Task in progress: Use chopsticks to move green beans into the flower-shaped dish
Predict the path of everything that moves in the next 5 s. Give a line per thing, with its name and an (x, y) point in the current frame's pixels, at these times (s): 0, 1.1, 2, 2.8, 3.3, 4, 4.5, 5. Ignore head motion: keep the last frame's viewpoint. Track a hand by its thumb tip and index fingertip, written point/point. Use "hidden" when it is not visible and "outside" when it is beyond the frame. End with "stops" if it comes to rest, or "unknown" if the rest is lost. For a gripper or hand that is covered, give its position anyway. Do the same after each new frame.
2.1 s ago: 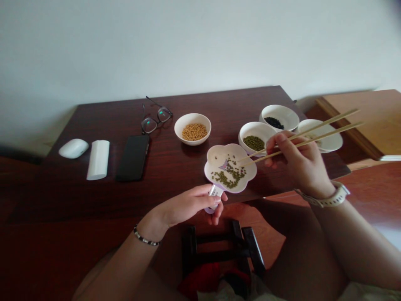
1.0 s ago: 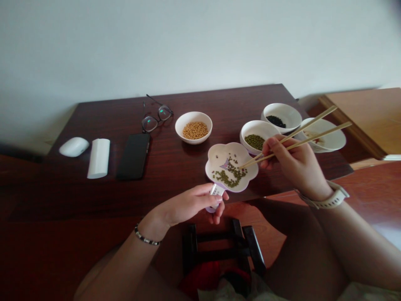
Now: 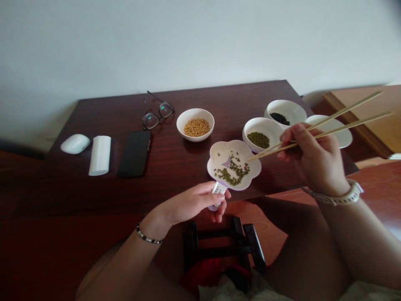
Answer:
pair of wooden chopsticks: (312, 134) (299, 140) (294, 142) (283, 148) (279, 151) (278, 151) (278, 151) (282, 152)
left hand: (227, 197)/(228, 200) (228, 197)/(229, 200) (227, 197)/(229, 201) (228, 197)/(231, 201) (228, 198)/(231, 202) (234, 216)/(231, 203) (234, 205)/(232, 201) (235, 206)/(232, 200)
right hand: (294, 125)/(286, 143) (275, 136)/(269, 152) (269, 140)/(266, 157) (261, 148)/(260, 163) (259, 150)/(257, 165) (258, 151)/(257, 165) (258, 151)/(257, 165) (267, 147)/(260, 161)

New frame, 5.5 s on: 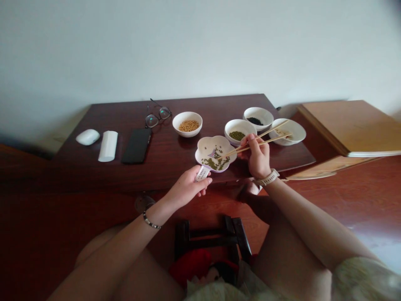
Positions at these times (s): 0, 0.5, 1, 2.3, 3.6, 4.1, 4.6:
flower-shaped dish with handle: (216, 154) (218, 158) (218, 158) (221, 161) stops
left hand: (213, 179)/(212, 177) (215, 175)/(208, 183) (214, 177)/(208, 182) (220, 179)/(224, 191) (224, 182)/(227, 194) stops
right hand: (250, 134)/(244, 146) (259, 135)/(247, 146) (261, 136)/(248, 146) (249, 131)/(242, 144) (247, 132)/(239, 144) (245, 133)/(238, 144) (248, 131)/(241, 143)

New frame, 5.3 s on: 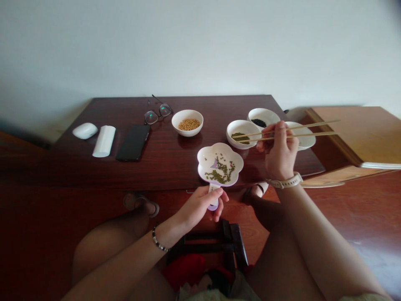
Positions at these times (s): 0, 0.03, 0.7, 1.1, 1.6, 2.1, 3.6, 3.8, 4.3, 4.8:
pair of wooden chopsticks: (283, 134) (280, 135) (257, 138) (259, 138) (261, 138) (267, 139) (268, 140) (271, 141) stops
right hand: (282, 122)/(264, 134) (277, 123)/(260, 135) (245, 134)/(238, 147) (252, 131)/(242, 145) (252, 132)/(243, 146) (258, 130)/(247, 146) (257, 134)/(249, 148) (258, 135)/(249, 149) (254, 136)/(246, 149) (258, 134)/(248, 147)

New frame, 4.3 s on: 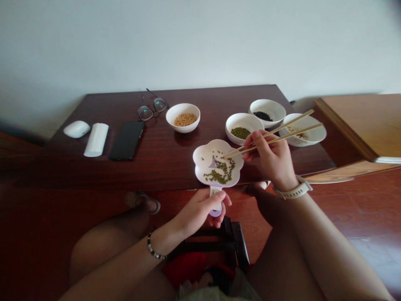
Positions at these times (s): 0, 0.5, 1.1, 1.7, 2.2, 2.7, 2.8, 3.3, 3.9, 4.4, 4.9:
pair of wooden chopsticks: (269, 138) (273, 139) (272, 139) (269, 140) (265, 140) (262, 145) (262, 143) (253, 138) (259, 136) (274, 136) (279, 139)
flower-shaped dish with handle: (218, 164) (218, 164) (218, 164) (218, 163) (218, 164) (218, 166) (217, 167) (215, 166) (215, 165) (214, 161) (208, 156)
left hand: (226, 191)/(230, 206) (226, 190)/(230, 205) (226, 190)/(230, 205) (226, 189)/(229, 205) (226, 190)/(228, 205) (222, 192)/(224, 204) (221, 193)/(224, 204) (221, 193)/(224, 203) (222, 192)/(224, 203) (220, 190)/(222, 202) (215, 190)/(217, 200)
right hand: (255, 131)/(245, 146) (259, 129)/(248, 144) (258, 131)/(248, 145) (254, 133)/(245, 146) (251, 133)/(241, 146) (251, 136)/(241, 148) (250, 135)/(241, 148) (244, 129)/(237, 145) (244, 132)/(240, 147) (265, 124)/(251, 143) (259, 131)/(244, 148)

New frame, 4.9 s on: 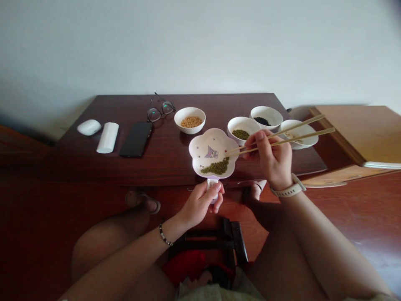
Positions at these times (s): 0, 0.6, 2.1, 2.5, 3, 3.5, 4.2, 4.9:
pair of wooden chopsticks: (276, 139) (248, 148) (260, 134) (260, 136) (253, 139) (252, 140) (285, 124) (262, 132)
right hand: (259, 132)/(246, 147) (240, 139)/(235, 152) (252, 127)/(241, 142) (242, 132)/(234, 149) (234, 140)/(229, 154) (236, 138)/(231, 154) (285, 112)/(269, 124) (247, 130)/(241, 145)

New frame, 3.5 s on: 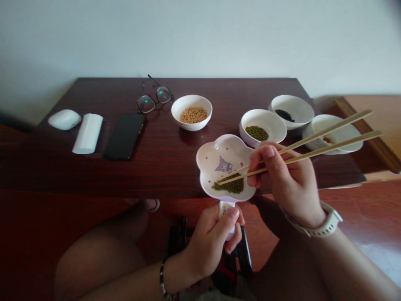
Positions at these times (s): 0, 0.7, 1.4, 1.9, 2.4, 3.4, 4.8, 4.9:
pair of wooden chopsticks: (296, 153) (348, 126) (306, 139) (302, 141) (301, 140) (325, 133) (308, 137) (313, 136)
right hand: (267, 147)/(253, 169) (352, 105)/(315, 125) (281, 133)/(265, 153) (278, 134)/(264, 155) (275, 134)/(262, 155) (313, 117)/(288, 138) (286, 128)/(272, 149) (290, 127)/(276, 147)

